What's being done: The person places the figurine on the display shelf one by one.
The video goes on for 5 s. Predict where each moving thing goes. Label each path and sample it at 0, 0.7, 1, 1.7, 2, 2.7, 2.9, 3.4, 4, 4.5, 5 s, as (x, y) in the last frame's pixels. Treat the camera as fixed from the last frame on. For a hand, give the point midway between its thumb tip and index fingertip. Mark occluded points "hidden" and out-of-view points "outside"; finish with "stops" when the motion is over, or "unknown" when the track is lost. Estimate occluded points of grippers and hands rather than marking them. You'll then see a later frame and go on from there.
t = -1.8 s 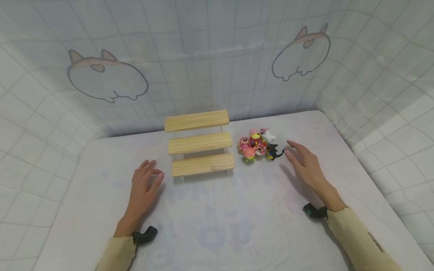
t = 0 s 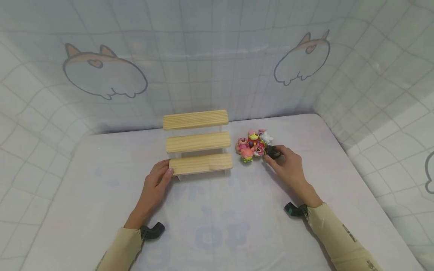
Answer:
black-hooded yellow Pikachu figurine: (273, 153) (273, 154) (273, 155) (279, 156) (283, 151) (269, 135) (261, 133) (251, 129) (239, 124) (225, 121) (206, 118)
right hand: (264, 154) (264, 157) (263, 158) (271, 160) (276, 155) (261, 139) (253, 137) (242, 134) (231, 128) (218, 123) (198, 120)

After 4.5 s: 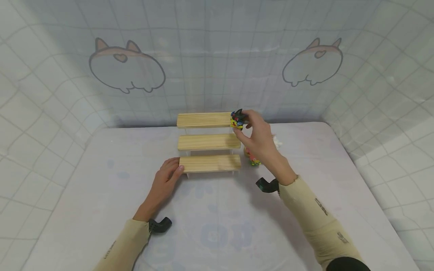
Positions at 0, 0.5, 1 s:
black-hooded yellow Pikachu figurine: (237, 120) (219, 115) (207, 115)
right hand: (231, 121) (211, 116) (198, 117)

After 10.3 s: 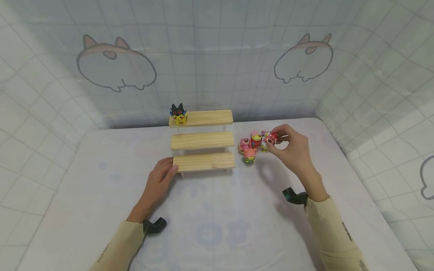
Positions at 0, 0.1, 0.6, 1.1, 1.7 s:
pink bear figurine with red hat: (270, 140) (266, 138) (246, 125) (225, 113) (208, 109)
right hand: (266, 138) (262, 136) (241, 122) (217, 111) (199, 105)

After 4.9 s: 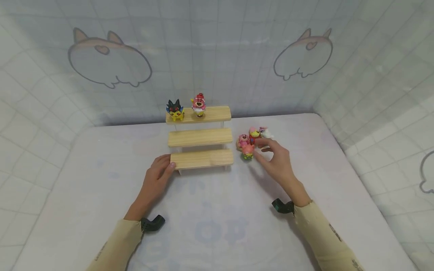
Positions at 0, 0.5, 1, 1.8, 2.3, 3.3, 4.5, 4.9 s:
pink-hooded figurine in green outfit: (248, 152) (248, 151) (248, 151) (248, 152) (249, 153) (242, 126) (221, 107) (220, 105)
right hand: (250, 149) (245, 151) (245, 152) (244, 153) (244, 153) (238, 126) (216, 106) (215, 104)

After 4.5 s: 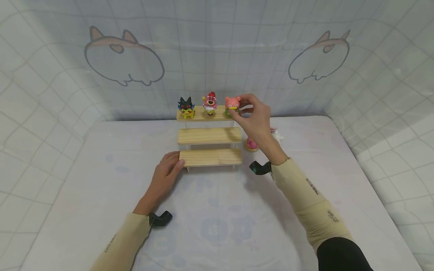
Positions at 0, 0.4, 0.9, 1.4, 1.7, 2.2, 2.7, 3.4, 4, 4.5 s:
right hand: (227, 105) (227, 103) (227, 105) (233, 105) (242, 108) (267, 115) (278, 126) (272, 136) stops

